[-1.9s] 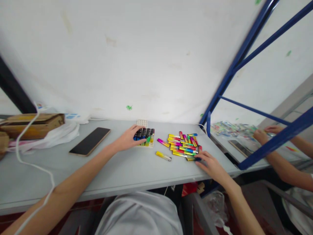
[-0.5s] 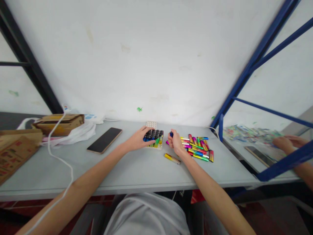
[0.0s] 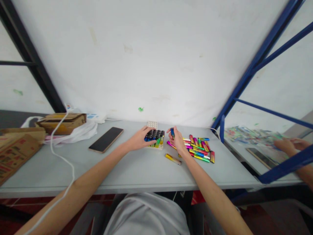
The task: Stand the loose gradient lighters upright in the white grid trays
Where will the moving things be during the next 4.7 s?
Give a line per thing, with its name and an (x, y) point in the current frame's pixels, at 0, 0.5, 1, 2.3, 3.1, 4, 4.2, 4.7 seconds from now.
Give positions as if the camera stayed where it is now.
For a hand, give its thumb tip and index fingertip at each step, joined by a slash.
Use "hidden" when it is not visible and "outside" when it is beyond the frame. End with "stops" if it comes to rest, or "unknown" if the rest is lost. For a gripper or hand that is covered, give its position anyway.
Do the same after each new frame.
blue-yellow gradient lighter: (173, 133) (164, 139) (162, 141) stops
blue-yellow gradient lighter: hidden hidden hidden hidden (196, 135) (170, 137) stops
left hand: (156, 142)/(156, 131) (156, 142)/(156, 130) (157, 142)/(156, 131) (156, 141)/(156, 131) (156, 141)/(156, 131) (153, 132)/(157, 130) (152, 131)/(156, 130) (151, 129)/(156, 130)
right hand: (174, 126)/(168, 134) (164, 135)/(165, 136) (163, 138)/(164, 135) (193, 139)/(192, 139) (195, 134)/(195, 136) (170, 130)/(170, 140) (169, 131)/(170, 140) (167, 131)/(167, 133)

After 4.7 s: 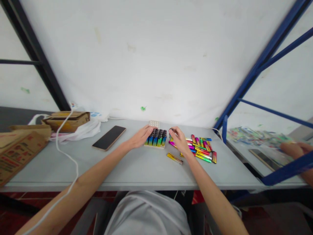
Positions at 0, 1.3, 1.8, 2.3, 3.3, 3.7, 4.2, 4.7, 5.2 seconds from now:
white grid tray: (156, 143) (156, 143) (166, 136) (174, 130) stops
white grid tray: (154, 124) (154, 124) (154, 124) (154, 124) (164, 147) (171, 143) stops
blue-yellow gradient lighter: (164, 140) (163, 141) (172, 135) (179, 129) (179, 129) (179, 129) hidden hidden hidden
pink-yellow gradient lighter: hidden hidden hidden hidden hidden hidden (183, 129) (181, 133) (178, 135)
left hand: (153, 128)/(158, 129) (156, 144)/(157, 129) (165, 138)/(165, 125) (173, 132)/(173, 119) (152, 153)/(156, 149) (161, 149)/(164, 142) (161, 150)/(158, 139) stops
right hand: (169, 130)/(169, 132) (182, 126)/(179, 128) (176, 141)/(178, 138) (177, 141)/(179, 136) (183, 138)/(182, 137) (184, 138)/(182, 138) (181, 127)/(180, 128) (179, 125)/(178, 135) (176, 130)/(178, 138)

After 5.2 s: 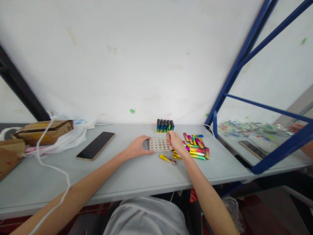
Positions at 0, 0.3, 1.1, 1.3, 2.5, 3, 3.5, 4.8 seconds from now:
pink-yellow gradient lighter: (168, 136) (166, 137) (155, 136) (152, 138) stops
pink-yellow gradient lighter: (170, 145) (170, 145) (170, 145) (170, 145) (168, 133) (174, 134) (165, 137) (155, 140)
left hand: (155, 152)/(152, 141) (155, 152)/(153, 140) (156, 152)/(155, 138) (154, 150)/(151, 141) (155, 153)/(151, 146) stops
right hand: (167, 131)/(170, 139) (164, 130)/(162, 135) (158, 137)/(157, 132) (168, 135)/(168, 132) (165, 129)/(164, 130) (173, 125)/(175, 136) (163, 128)/(161, 134) (156, 140)/(157, 142)

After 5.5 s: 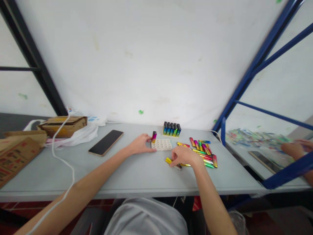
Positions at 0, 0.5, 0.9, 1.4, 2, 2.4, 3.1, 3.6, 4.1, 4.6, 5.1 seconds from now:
white grid tray: (162, 145) (166, 149) stops
pink-yellow gradient lighter: (154, 138) (159, 139) (161, 141) (161, 141) (161, 141) (161, 141) (161, 141) hidden hidden hidden hidden
yellow-silver gradient lighter: (173, 164) (172, 139) (175, 139) (175, 138) (172, 142) (162, 144) stops
pink-yellow gradient lighter: hidden hidden hidden hidden hidden hidden hidden hidden (187, 141) (180, 136) (176, 135)
left hand: (156, 151)/(151, 144) (160, 156)/(157, 147) stops
right hand: (171, 166)/(175, 163) (169, 138)/(169, 138) (171, 132)/(171, 137) (170, 135)/(175, 143) (167, 136)/(168, 140) (162, 142)/(162, 143) (160, 147)/(161, 148) (185, 146)/(186, 145) (184, 142)/(184, 142) (175, 134)/(178, 141) (171, 130)/(173, 140)

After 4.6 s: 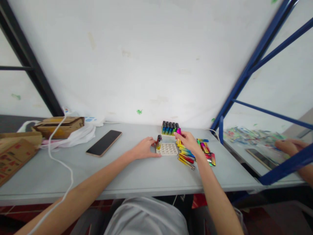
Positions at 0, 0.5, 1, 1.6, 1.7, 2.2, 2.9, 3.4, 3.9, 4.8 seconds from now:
pink-yellow gradient lighter: (179, 135) (174, 135) (173, 138) (167, 145) (165, 145) (160, 146) stops
yellow-gold gradient lighter: hidden hidden hidden hidden hidden hidden (187, 164) (186, 162) (175, 142) (171, 137)
right hand: (174, 133)/(177, 140) (170, 129)/(172, 139) (168, 136)/(172, 143) (163, 139)/(167, 145) (162, 141)/(167, 147) (161, 143)/(164, 149) (173, 145)/(175, 147) (184, 164)/(187, 162) (173, 143)/(170, 144) (167, 134)/(174, 142)

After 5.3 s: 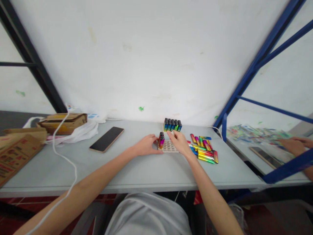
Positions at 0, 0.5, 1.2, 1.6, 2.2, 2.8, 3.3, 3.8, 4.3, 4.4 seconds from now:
yellow-gold gradient lighter: (173, 135) (168, 143) (162, 146) (162, 144) (159, 146) stops
pink-yellow gradient lighter: hidden hidden hidden hidden (184, 133) (176, 134) (175, 135) (172, 135) (166, 139) (168, 136)
right hand: (168, 132)/(173, 139) (166, 136)/(173, 145) (163, 148)/(165, 150) (185, 140)/(184, 140) (184, 133)/(182, 132) (172, 128)/(171, 134) (170, 133)/(175, 140) (167, 133)/(169, 138) (167, 136)/(167, 140) (168, 134)/(169, 138)

